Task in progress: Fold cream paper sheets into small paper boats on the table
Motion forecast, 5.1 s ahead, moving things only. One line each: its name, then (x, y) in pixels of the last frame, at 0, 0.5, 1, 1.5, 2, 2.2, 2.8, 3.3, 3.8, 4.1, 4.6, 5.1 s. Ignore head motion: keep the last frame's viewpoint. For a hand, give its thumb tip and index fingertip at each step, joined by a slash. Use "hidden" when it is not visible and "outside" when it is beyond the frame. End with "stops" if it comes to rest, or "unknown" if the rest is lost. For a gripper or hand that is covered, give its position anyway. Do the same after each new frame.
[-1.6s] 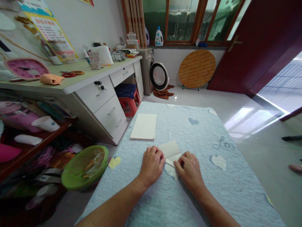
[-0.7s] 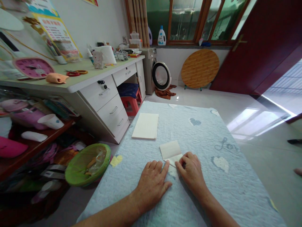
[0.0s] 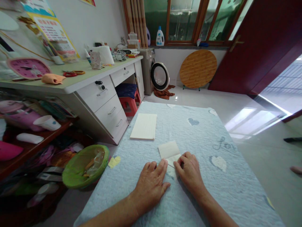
folded cream paper sheet: (170, 154) (170, 153) (169, 153) (168, 152) (171, 156) (172, 156) (176, 152) (178, 157) (178, 158) stops
left hand: (170, 184)/(168, 163) (170, 183)/(170, 163) (169, 182)/(167, 163) (168, 181)/(166, 163) (167, 181)/(165, 163) (167, 181)/(165, 163) (170, 171)/(170, 156) (172, 163)/(173, 163) (171, 161)/(176, 153) (171, 161)/(178, 155) (171, 160)/(177, 152) (171, 161)/(176, 154)
right hand: (176, 161)/(178, 167) (178, 161)/(176, 159) (173, 161)/(172, 164) (172, 162)/(172, 156) (184, 168)/(180, 151) (189, 170)/(183, 147) (183, 155)/(182, 145) (183, 152)/(186, 147) (183, 151)/(186, 142) (182, 150)/(181, 149) (181, 154)/(178, 154) (182, 155)/(176, 155)

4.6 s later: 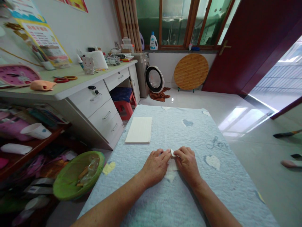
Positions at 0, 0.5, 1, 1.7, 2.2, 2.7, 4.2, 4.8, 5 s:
left hand: (166, 163)/(172, 154) (167, 164)/(171, 156) (165, 163)/(173, 154) (166, 164)/(170, 155) (167, 164)/(171, 156) (167, 164)/(171, 157) (168, 163)/(171, 162) stops
right hand: (177, 155)/(173, 156) (177, 156)/(172, 157) (178, 155)/(172, 155) (174, 159)/(171, 160) (173, 158)/(170, 159) (173, 159)/(170, 159) (173, 160)/(170, 162) stops

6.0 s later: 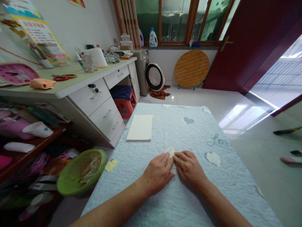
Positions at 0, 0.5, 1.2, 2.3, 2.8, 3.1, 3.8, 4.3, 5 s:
folded cream paper sheet: (171, 155) (170, 153) (173, 157) (169, 156) (169, 161) (167, 160) (171, 159) stops
left hand: (175, 174)/(174, 158) (175, 175)/(175, 161) (175, 174)/(175, 160) (174, 187)/(174, 162) (169, 181)/(169, 157) (166, 183)/(164, 160) (167, 169)/(169, 157) (172, 170)/(173, 156) (172, 170)/(174, 158)
right hand: (176, 163)/(173, 163) (174, 160)/(172, 159) (183, 166)/(173, 153) (171, 171)/(167, 153) (170, 172)/(167, 153) (168, 172)/(166, 153) (173, 169)/(172, 151) (172, 174)/(170, 153) (168, 172)/(168, 149)

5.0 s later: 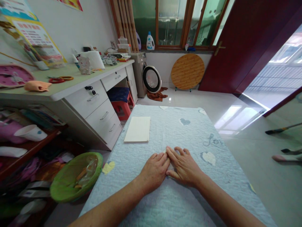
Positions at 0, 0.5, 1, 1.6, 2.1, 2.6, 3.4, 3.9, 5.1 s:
left hand: (169, 171)/(171, 158) (169, 171)/(171, 160) (169, 172)/(171, 159) (168, 170)/(170, 158) (168, 166)/(170, 160) (166, 164)/(169, 161) (166, 164)/(168, 163) (163, 164)/(166, 164) (162, 158)/(159, 160)
right hand: (165, 173)/(166, 150) (182, 190)/(177, 162) (179, 168)/(174, 161) (177, 165)/(173, 161) (175, 163)/(172, 164) (177, 160)/(174, 162) (173, 162)/(173, 166) (174, 163)/(175, 168) (175, 160)/(177, 165)

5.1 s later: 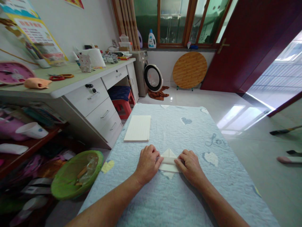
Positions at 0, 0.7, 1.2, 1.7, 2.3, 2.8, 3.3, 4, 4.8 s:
folded cream paper sheet: (169, 161) (169, 161) (169, 161) (169, 159) (169, 162) (167, 161) (167, 161) (170, 162) (180, 157)
left hand: (162, 158)/(160, 160) (160, 157)/(159, 155) (162, 167)/(164, 165) (157, 171)/(164, 163) (148, 172)/(156, 162) (149, 171)/(155, 162) (149, 171)/(156, 162) (164, 162)/(166, 146) (168, 158)/(163, 144)
right hand: (176, 159)/(177, 165) (177, 159)/(181, 164) (174, 165)/(174, 168) (173, 171)/(167, 163) (193, 177)/(182, 166) (177, 161)/(180, 162) (176, 163)/(175, 154) (177, 164)/(177, 154) (181, 159)/(182, 161)

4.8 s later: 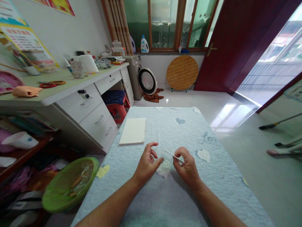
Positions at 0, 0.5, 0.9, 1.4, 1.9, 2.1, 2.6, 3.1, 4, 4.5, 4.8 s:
folded cream paper sheet: (174, 156) (166, 158) stops
left hand: (163, 158)/(158, 145) (160, 162)/(164, 163) (159, 167)/(161, 168) (158, 165)/(157, 167) (158, 159)/(156, 161) (158, 158)/(156, 161) (157, 158)/(155, 160) (157, 158)/(153, 161) (162, 173)/(166, 165) (166, 182)/(166, 164) (159, 181)/(159, 164)
right hand: (175, 158)/(176, 160) (172, 160)/(169, 163) (174, 169)/(171, 169) (174, 164)/(174, 168) (176, 159)/(176, 164) (176, 159)/(176, 164) (176, 159)/(177, 163) (176, 159)/(177, 163) (179, 160)/(177, 160) (174, 171)/(168, 168) (170, 173)/(162, 165)

